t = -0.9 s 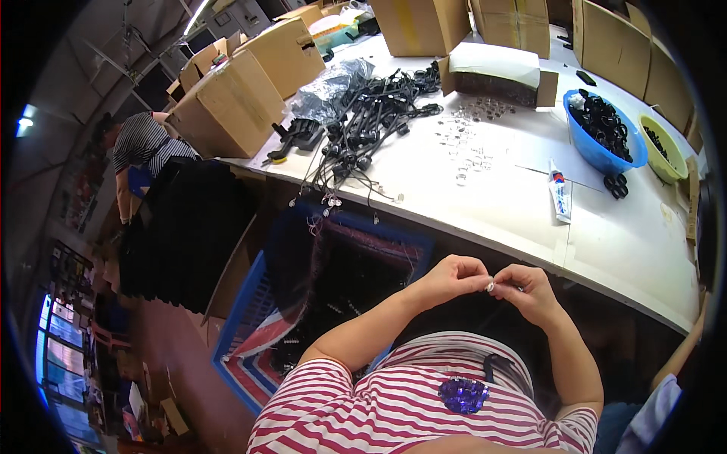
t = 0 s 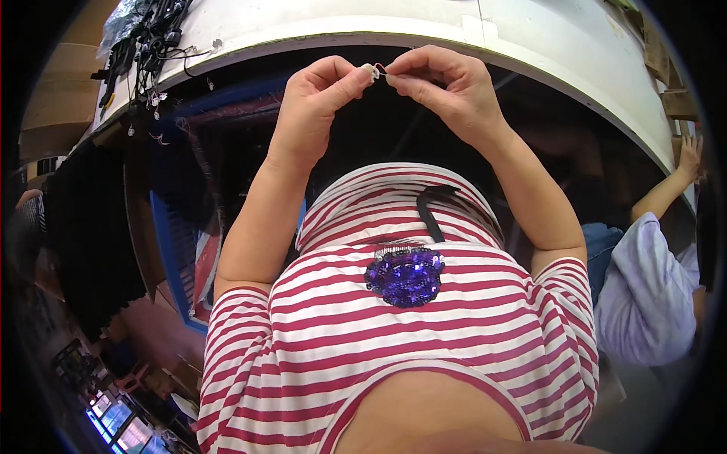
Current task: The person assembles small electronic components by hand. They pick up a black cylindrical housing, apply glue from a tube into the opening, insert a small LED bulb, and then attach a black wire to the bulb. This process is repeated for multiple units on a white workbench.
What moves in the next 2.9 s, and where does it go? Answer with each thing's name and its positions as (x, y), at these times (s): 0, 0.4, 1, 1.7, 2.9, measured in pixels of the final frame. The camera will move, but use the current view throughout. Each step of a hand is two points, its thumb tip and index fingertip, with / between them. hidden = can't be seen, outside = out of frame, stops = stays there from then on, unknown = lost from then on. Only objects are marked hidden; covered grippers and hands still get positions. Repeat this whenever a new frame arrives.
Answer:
black cylindrical housing with wired LED: (378, 72) (370, 73) (363, 72) (376, 64) (360, 99)
left hand: (365, 73)/(364, 83) (359, 71)/(359, 81) (354, 73)/(356, 82) (373, 71)/(379, 65) (392, 108)/(375, 98)
right hand: (397, 81)/(389, 68) (390, 85)/(381, 72) (374, 80)/(368, 65) (413, 79)/(404, 76) outside

